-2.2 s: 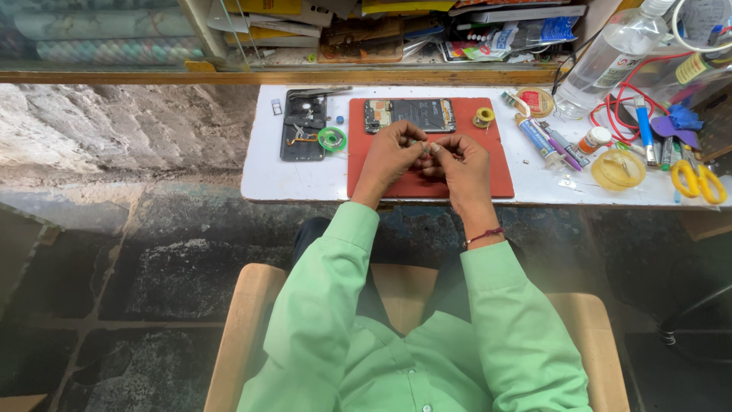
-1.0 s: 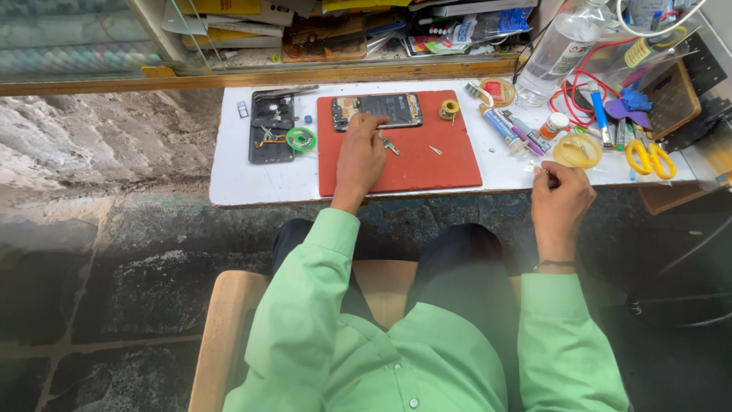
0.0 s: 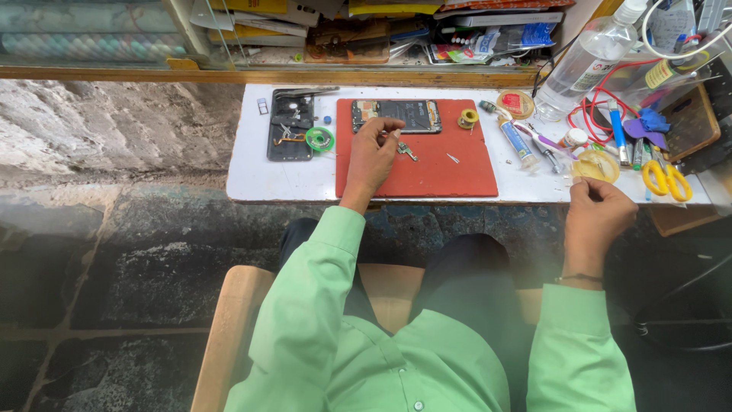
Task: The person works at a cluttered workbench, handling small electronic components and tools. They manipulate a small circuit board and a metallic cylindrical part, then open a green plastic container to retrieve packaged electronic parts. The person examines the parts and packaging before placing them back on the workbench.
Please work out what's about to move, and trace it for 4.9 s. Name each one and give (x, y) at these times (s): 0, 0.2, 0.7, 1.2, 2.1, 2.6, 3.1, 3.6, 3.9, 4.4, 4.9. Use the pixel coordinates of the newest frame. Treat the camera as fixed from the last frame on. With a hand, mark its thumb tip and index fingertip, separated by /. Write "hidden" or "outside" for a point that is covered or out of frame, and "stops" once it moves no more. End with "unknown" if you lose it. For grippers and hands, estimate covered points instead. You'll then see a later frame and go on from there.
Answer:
small clear plastic parts packet: (565, 171) (526, 157) (410, 126) (416, 129) (410, 133) (418, 134) (418, 133) (420, 144) (422, 146) (423, 138) (424, 149)
left hand: (397, 131)/(402, 126) (403, 132)/(406, 130) (416, 139)/(418, 139) (412, 145)/(414, 145) (409, 142)/(409, 125) (412, 144)/(411, 135) (414, 148)/(412, 137) (414, 146)/(414, 140) (412, 150)/(415, 145) (414, 153)/(416, 151) (413, 155)/(415, 152)
right hand: (579, 180)/(583, 180) (539, 166)/(540, 163) (420, 151)/(422, 143) (427, 140)/(427, 120) (415, 144)/(413, 140) (433, 138)/(434, 133) (428, 139)/(427, 135) (433, 140)/(431, 137) (430, 141)/(430, 134) (427, 144)/(426, 140) (428, 142)/(443, 127)

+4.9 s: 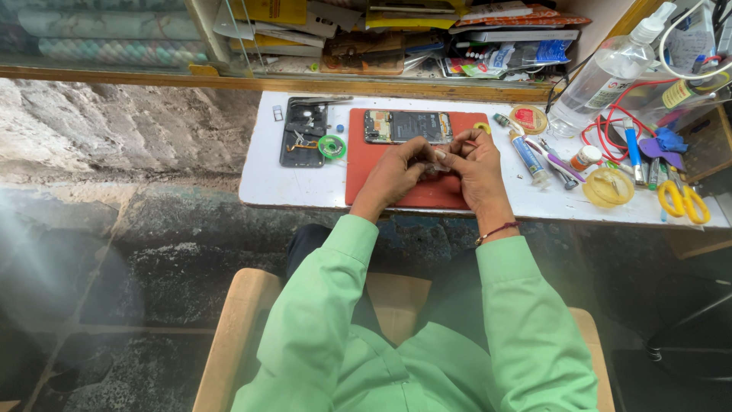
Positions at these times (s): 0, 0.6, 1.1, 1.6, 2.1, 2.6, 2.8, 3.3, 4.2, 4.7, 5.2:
small clear plastic parts packet: (438, 159) (439, 163) (436, 163) (435, 161) (433, 160) (434, 163) (436, 161) (433, 159) (267, 141) hidden hidden
left hand: (427, 165)/(429, 162) (424, 168)/(429, 162) (426, 164)/(426, 160) (426, 163)/(426, 158) (423, 168)/(428, 162) (431, 164)/(425, 152) (430, 163)/(423, 145) (433, 157)/(425, 155) (262, 134)/(257, 135) (270, 135)/(263, 138) (257, 126)/(253, 133)
right hand: (442, 153)/(457, 138) (445, 152)/(442, 145) (444, 150)/(451, 136) (446, 150)/(439, 146) (437, 156)/(438, 151) (441, 156)/(443, 149) (444, 156)/(444, 151) (444, 157)/(451, 144) stops

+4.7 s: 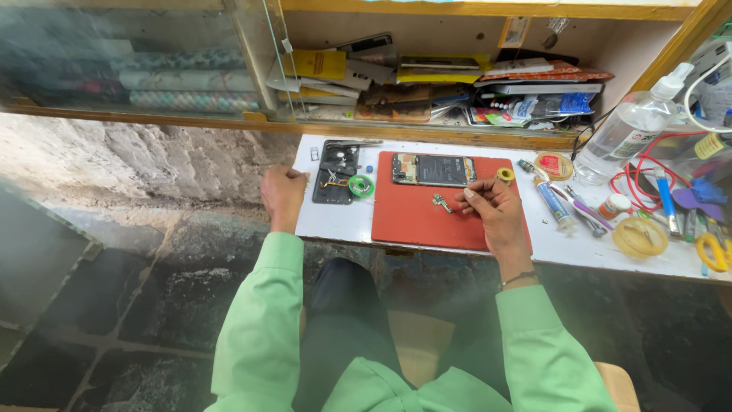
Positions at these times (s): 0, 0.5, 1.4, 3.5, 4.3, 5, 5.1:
clear plastic container: hidden hidden hidden (359, 10) (438, 355) (402, 392) (415, 365)
green plastic lid: hidden hidden hidden outside (440, 349) (402, 389) (415, 360)
left hand: (307, 175)/(300, 177) (295, 167)/(291, 174) outside outside outside/(454, 407) (368, 360)/(342, 331) (377, 326)/(352, 301)
right hand: (471, 192)/(470, 189) (471, 195)/(470, 191) (467, 203)/(467, 202) (490, 203)/(491, 197) (513, 356)/(487, 327) (456, 376)/(441, 343) (475, 354)/(461, 320)

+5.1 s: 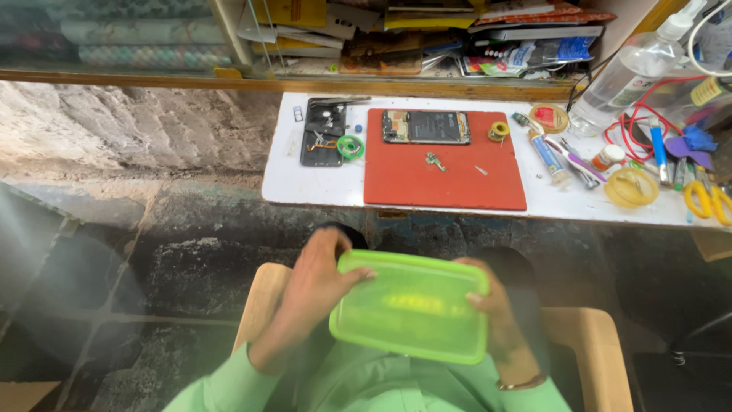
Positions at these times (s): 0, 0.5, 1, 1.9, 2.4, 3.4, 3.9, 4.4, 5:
clear plastic container: (409, 311) (448, 157) (443, 145) (439, 148) (435, 150) (434, 139) stops
green plastic lid: (409, 307) (444, 158) (438, 150) (433, 146) (433, 139) (643, 125) hidden hidden (602, 133)
left hand: (371, 276)/(344, 253) (418, 121)/(382, 108) (424, 89)/(382, 112) (417, 75)/(379, 98) (411, 65)/(380, 102) (263, 136)/(266, 147) (298, 150)/(281, 144) (290, 140)/(287, 145) (409, 146)/(403, 141)
right hand: (468, 297)/(454, 266) (511, 139)/(483, 129) (500, 118)/(486, 116) (492, 116)/(479, 123) (496, 114)/(487, 110) (661, 165)/(657, 160) unknown

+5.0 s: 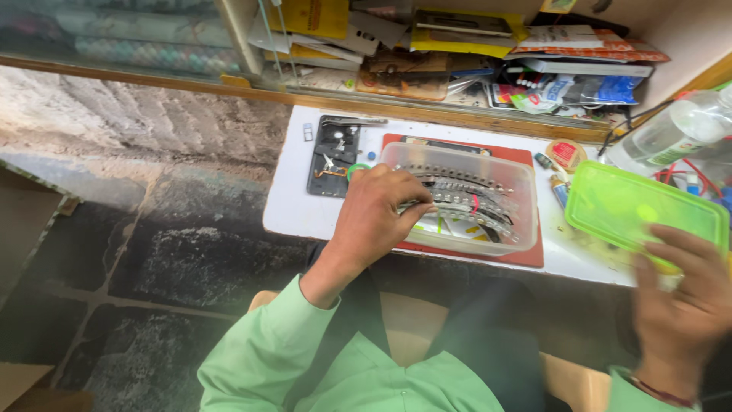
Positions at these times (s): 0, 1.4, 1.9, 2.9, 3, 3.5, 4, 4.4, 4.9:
green plastic lid: (646, 214) (646, 214) (646, 214) (662, 210) (662, 210) (663, 231) (405, 246) (323, 166) (327, 170)
bunch of black and clear component strips: (461, 198) (438, 186) (465, 152) (539, 123) (542, 121) (564, 102) (594, 93) (399, 96) (327, 154)
left hand: (430, 207)/(424, 201) (387, 181)/(376, 164) (383, 206)/(369, 187) (647, 284)/(658, 259) (651, 281)/(665, 254) (603, 284)/(628, 266) (363, 255)/(357, 240) (292, 168)/(289, 166) (299, 169)/(293, 149)
right hand: (636, 261)/(647, 251) (462, 204)/(457, 175) (479, 177)/(487, 140) (514, 140)/(524, 111) (514, 141)/(523, 115) (534, 126)/(543, 98) (559, 107)/(569, 70) (388, 121)/(391, 98) (320, 157)/(340, 141)

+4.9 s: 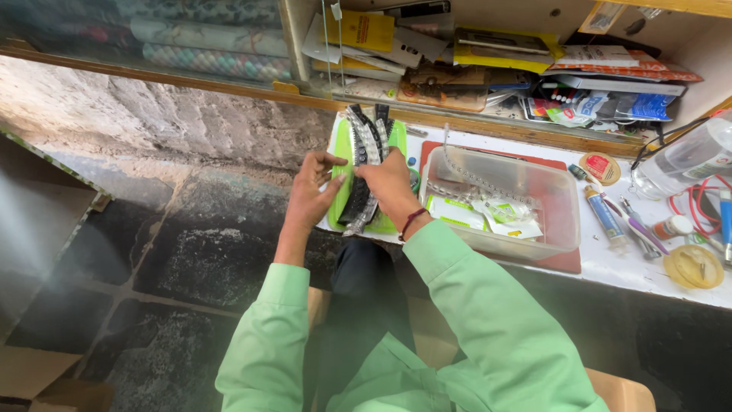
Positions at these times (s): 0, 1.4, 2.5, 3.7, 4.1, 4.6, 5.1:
short clear strip of metal connectors: hidden (507, 211) (507, 195) (450, 175) (435, 154) (437, 157) (456, 160)
long clear strip of small components: hidden hidden hidden (473, 199) (473, 194) (502, 173) (511, 159)
left hand: (339, 178)/(335, 160) (288, 172)/(293, 159) (490, 192)/(491, 170) (441, 136)/(444, 136) (458, 146)/(438, 131) (465, 150)/(447, 146) (491, 157)/(473, 138)
right hand: (358, 168)/(375, 154) (505, 220)/(501, 194) (544, 204)/(527, 192) (498, 219)/(493, 193) (505, 208)/(497, 191) (536, 189)/(538, 178) (521, 203)/(542, 167)

